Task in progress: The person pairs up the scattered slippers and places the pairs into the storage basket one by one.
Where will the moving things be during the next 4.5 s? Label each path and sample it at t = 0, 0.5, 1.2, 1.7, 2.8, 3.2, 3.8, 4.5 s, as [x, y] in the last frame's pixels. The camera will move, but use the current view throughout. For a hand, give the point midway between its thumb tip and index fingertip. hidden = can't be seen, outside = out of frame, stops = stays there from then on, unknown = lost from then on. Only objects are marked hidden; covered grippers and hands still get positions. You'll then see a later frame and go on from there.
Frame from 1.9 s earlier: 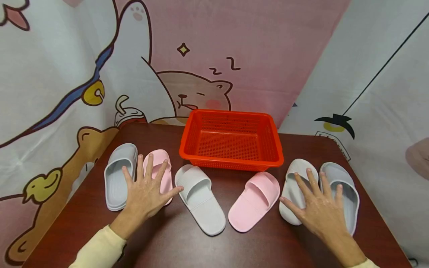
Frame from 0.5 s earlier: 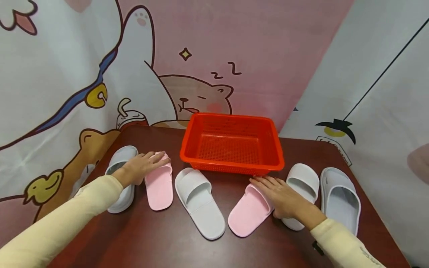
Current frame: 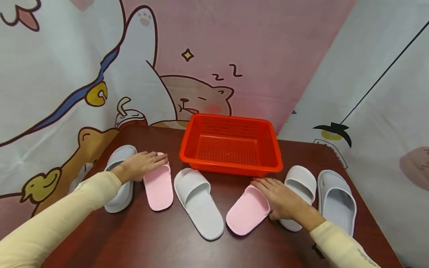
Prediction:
pink slipper: [158, 182] [158, 181] [173, 189] [190, 190] [211, 197] [215, 198] [220, 200] [220, 202]
pink slipper: [253, 208] [247, 204] [244, 200] [243, 197] [237, 195] [235, 196] [235, 198] [233, 199]
left hand: [159, 168] [160, 169] [166, 183] [182, 189] [202, 194] [208, 195] [215, 198] [216, 200]
right hand: [265, 199] [262, 199] [261, 199] [259, 199] [251, 194] [246, 195] [244, 197] [241, 198]

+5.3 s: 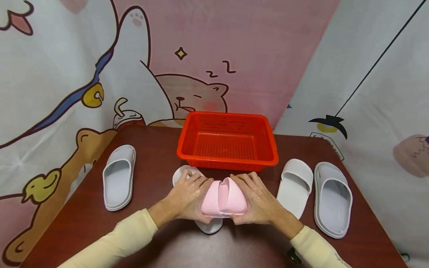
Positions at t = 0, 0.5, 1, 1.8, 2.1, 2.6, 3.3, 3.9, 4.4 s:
pink slipper: [217, 200] [216, 200] [216, 199] [215, 198] [216, 198] [217, 195] [219, 173] [222, 158] [221, 149]
pink slipper: [229, 197] [229, 197] [229, 196] [230, 195] [230, 194] [230, 192] [234, 171] [236, 155] [235, 146]
left hand: [217, 199] [218, 198] [216, 199] [216, 198] [217, 197] [217, 194] [219, 171] [222, 157] [222, 149]
right hand: [235, 196] [233, 196] [236, 196] [270, 154] stops

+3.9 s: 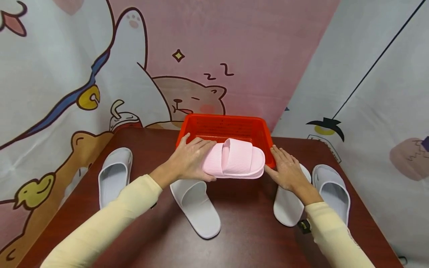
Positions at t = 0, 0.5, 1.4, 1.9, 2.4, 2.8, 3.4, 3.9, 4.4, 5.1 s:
pink slipper: [220, 162] [219, 153] [220, 141] [219, 143] [220, 151] stops
pink slipper: [234, 158] [233, 149] [232, 137] [230, 140] [231, 149] [230, 151] [231, 152] stops
left hand: [220, 160] [220, 152] [222, 141] [219, 144] [220, 150] [223, 152] [223, 153] [223, 153] [226, 148] [219, 176]

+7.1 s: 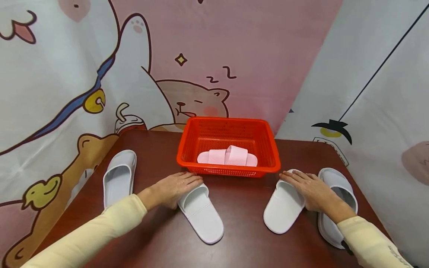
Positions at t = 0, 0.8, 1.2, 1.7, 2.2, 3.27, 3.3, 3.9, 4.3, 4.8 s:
white slipper: [198, 209] [203, 202] [210, 202] [213, 200] [216, 201] [220, 200] [220, 200] [222, 201] stops
white slipper: [286, 202] [268, 198] [258, 195] [253, 197] [246, 199] [239, 199] [240, 199] [238, 200] [238, 200] [235, 203]
left hand: [195, 194] [195, 195] [201, 196] [206, 198] [212, 199] [219, 200] [219, 200] [222, 201] [224, 202] [224, 205]
right hand: [298, 190] [286, 196] [277, 197] [272, 197] [265, 198] [251, 199] [250, 199] [249, 199] [247, 199] [244, 202]

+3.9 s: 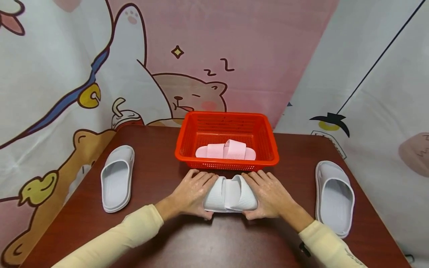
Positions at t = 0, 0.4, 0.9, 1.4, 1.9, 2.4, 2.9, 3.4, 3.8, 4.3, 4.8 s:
white slipper: [221, 196] [221, 196] [220, 199] [220, 198] [218, 195] [218, 196] [218, 194] [216, 193] [215, 192] [215, 194] [216, 181]
white slipper: [237, 194] [237, 194] [234, 196] [234, 195] [234, 193] [233, 193] [234, 191] [232, 190] [231, 188] [233, 189] [236, 177]
left hand: [221, 195] [222, 197] [223, 199] [223, 198] [220, 196] [218, 198] [217, 196] [215, 194] [214, 193] [214, 194] [216, 181]
right hand: [247, 193] [246, 194] [242, 196] [239, 195] [240, 193] [239, 194] [255, 161] [268, 149] [272, 150] stops

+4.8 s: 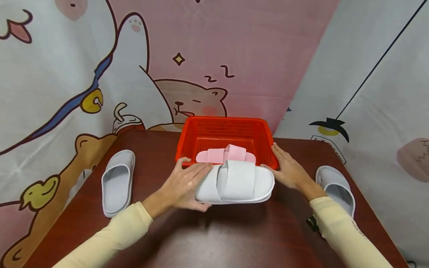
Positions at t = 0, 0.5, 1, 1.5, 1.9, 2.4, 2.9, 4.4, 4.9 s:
white slipper: [217, 185] [217, 166] [218, 151] [218, 142] [219, 138] [217, 134] [217, 133] [216, 139] [217, 138]
white slipper: [236, 181] [236, 161] [236, 145] [235, 137] [234, 134] [232, 131] [231, 130] [231, 138] [231, 137]
left hand: [217, 185] [217, 167] [218, 152] [218, 144] [218, 138] [216, 135] [218, 133] [218, 143] [221, 142]

